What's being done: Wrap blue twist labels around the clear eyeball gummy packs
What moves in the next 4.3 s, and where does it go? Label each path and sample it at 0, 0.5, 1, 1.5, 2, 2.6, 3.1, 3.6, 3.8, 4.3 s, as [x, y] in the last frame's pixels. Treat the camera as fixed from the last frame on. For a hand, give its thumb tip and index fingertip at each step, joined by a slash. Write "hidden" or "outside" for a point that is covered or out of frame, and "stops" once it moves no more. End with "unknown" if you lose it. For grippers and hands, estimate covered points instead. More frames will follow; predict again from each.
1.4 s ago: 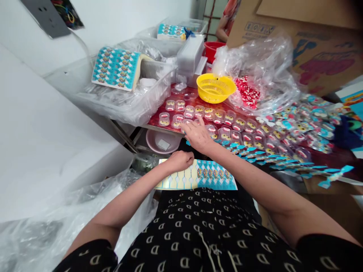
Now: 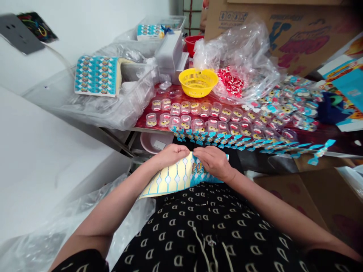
yellow backing sheet with blue labels: [181, 175] [186, 170] [187, 169] [180, 171] [182, 172] [181, 169] [184, 170] [176, 173] [176, 172] [184, 168]
blue twist label: [194, 167] [190, 141] [168, 137] [167, 134] [174, 133] [174, 133] hidden hidden hidden hidden
blue twist label: hidden hidden hidden hidden [191, 166] [187, 162] [162, 135] stops
left hand: [188, 153]/[188, 160] [178, 155]/[179, 160] [180, 155]/[181, 160] [184, 153]/[183, 159] [187, 153]/[187, 158] [181, 151]/[178, 158] [179, 156]/[181, 159] [179, 156]/[181, 159] [180, 156]/[179, 162] [178, 148]/[177, 155]
right hand: [199, 156]/[191, 155] [200, 130]/[196, 129] [166, 130]/[158, 126] [168, 133]/[160, 126] [192, 152]/[189, 154] [193, 154]/[188, 157] [164, 126]/[162, 125] [157, 127]/[155, 129] [159, 126]/[151, 123] [190, 151]/[184, 150]

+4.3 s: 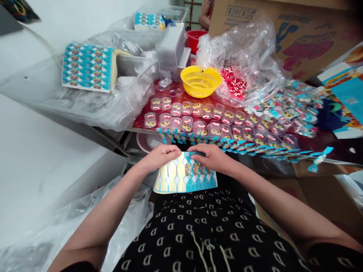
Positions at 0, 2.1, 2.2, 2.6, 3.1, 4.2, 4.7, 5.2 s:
yellow backing sheet with blue labels: [185, 174] [66, 68] [73, 75] [87, 101] stops
blue twist label: [189, 169] [214, 157] [212, 154] [218, 158] [227, 168] [217, 153] [219, 154] [222, 152]
left hand: [181, 154]/[179, 160] outside/[2, 11] [24, 11]/outside [224, 166]/[217, 157] [224, 172]/[217, 179] [150, 118]/[147, 121] [153, 123]/[145, 117] [155, 117]/[151, 115]
right hand: [192, 156]/[186, 155] [229, 148]/[230, 144] [229, 147]/[230, 143] [234, 151]/[233, 147] [244, 157]/[239, 147] [227, 155]/[224, 156] [227, 157]/[224, 158] [231, 154]/[228, 155]

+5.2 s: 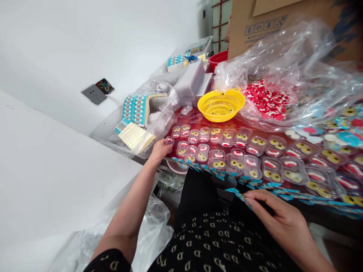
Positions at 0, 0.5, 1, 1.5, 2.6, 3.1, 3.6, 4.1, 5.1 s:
blue twist label: [239, 195] [243, 159] [230, 164] [228, 162] [229, 152] [230, 164] [235, 168] [232, 165] [230, 191]
clear eyeball gummy pack: [169, 143] [216, 155] [234, 163] [234, 163] [231, 154] [233, 165] [238, 167] [238, 165] [237, 195]
left hand: [174, 144]/[172, 142] [223, 156]/[221, 147] [240, 176]/[241, 175] [240, 172]/[241, 176] [231, 153]/[235, 162] [232, 162]/[237, 173] [236, 166]/[249, 167] [230, 160]/[233, 157] [238, 190]/[250, 182]
right hand: [249, 202]/[247, 201] [249, 161]/[251, 165] [237, 163]/[238, 171] [236, 161]/[235, 168] [246, 155]/[248, 160] [234, 165]/[233, 175] [237, 165]/[232, 169] [238, 168]/[239, 166] [241, 193]/[229, 185]

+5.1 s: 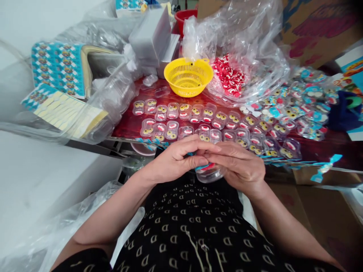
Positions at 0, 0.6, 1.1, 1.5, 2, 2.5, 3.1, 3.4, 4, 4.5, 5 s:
blue twist label: [203, 165] [206, 149] [264, 114] hidden hidden hidden hidden hidden hidden hidden hidden
clear eyeball gummy pack: [209, 168] [209, 143] [270, 115] hidden hidden hidden hidden hidden hidden hidden hidden
clear eyeball gummy pack: [186, 134] [186, 134] [186, 134] [186, 134] [186, 134] [186, 134] [187, 136] [186, 131] [200, 123] [199, 126] [193, 127]
left hand: [210, 163]/[221, 153] [212, 134]/[206, 108] [230, 118]/[220, 101] [179, 110]/[173, 101] [155, 119]/[157, 112] [150, 125]/[153, 119] [162, 129]/[166, 123] [170, 126]/[172, 116] [198, 120]/[203, 119] [200, 125]/[203, 123] [196, 126]/[195, 126]
right hand: [212, 165]/[203, 159] [216, 144]/[207, 143] [272, 109]/[261, 117] unknown

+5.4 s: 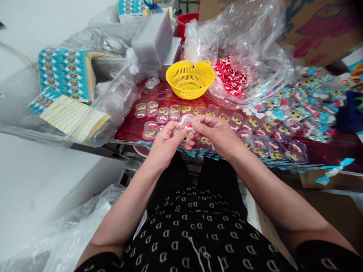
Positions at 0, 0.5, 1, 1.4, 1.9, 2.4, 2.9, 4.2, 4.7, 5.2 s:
clear eyeball gummy pack: [187, 128] [169, 128] [185, 130] [202, 131] [185, 126] [181, 117] [198, 126] [185, 113] [185, 109] [184, 108]
blue twist label: hidden hidden [212, 141] [204, 134] [217, 135] [209, 147] [214, 155] [218, 148] [222, 155] [225, 155]
left hand: [191, 129]/[185, 130] [173, 128]/[168, 129] [189, 130]/[185, 127] [209, 140]/[207, 138] [190, 131]/[184, 125] [187, 126]/[183, 115] [200, 135]/[200, 122] [188, 120]/[188, 114] [187, 117]/[188, 109] [187, 118]/[188, 110]
right hand: [193, 122]/[192, 127] [195, 150]/[197, 156] [228, 136]/[234, 139] [216, 135]/[222, 140] [234, 135]/[235, 140] [227, 140]/[230, 143] [226, 144]/[228, 145] [228, 163]/[230, 169] [235, 157]/[241, 159] [242, 160]/[246, 161]

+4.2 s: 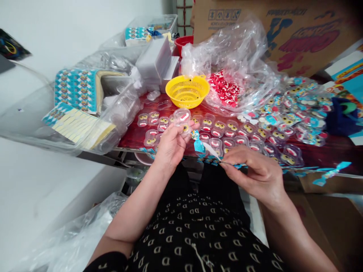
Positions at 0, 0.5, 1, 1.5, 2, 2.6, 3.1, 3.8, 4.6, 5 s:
clear eyeball gummy pack: [182, 122] [182, 118] [181, 117] [184, 121] [176, 126] [183, 129] [189, 132] [186, 138] [192, 139] [193, 138]
blue twist label: [212, 152] [217, 158] [219, 158] [248, 147] [234, 150] [224, 145] [218, 143] [211, 146] [214, 149] [216, 151]
left hand: [186, 127]/[185, 122] [184, 125]/[185, 118] [184, 126]/[185, 118] [188, 129]/[186, 118] [180, 131]/[178, 119] [190, 137]/[195, 135] [198, 144]/[201, 139] [192, 151]/[196, 152] [199, 150]/[202, 152] [198, 148]/[202, 150]
right hand: [222, 166]/[223, 170] [228, 160]/[234, 162] [234, 161]/[238, 163] [266, 146]/[271, 145] [252, 144]/[258, 143] [235, 138]/[237, 141] [227, 135]/[230, 140] [226, 141]/[225, 150] [228, 142]/[227, 159] [233, 152]/[229, 145]

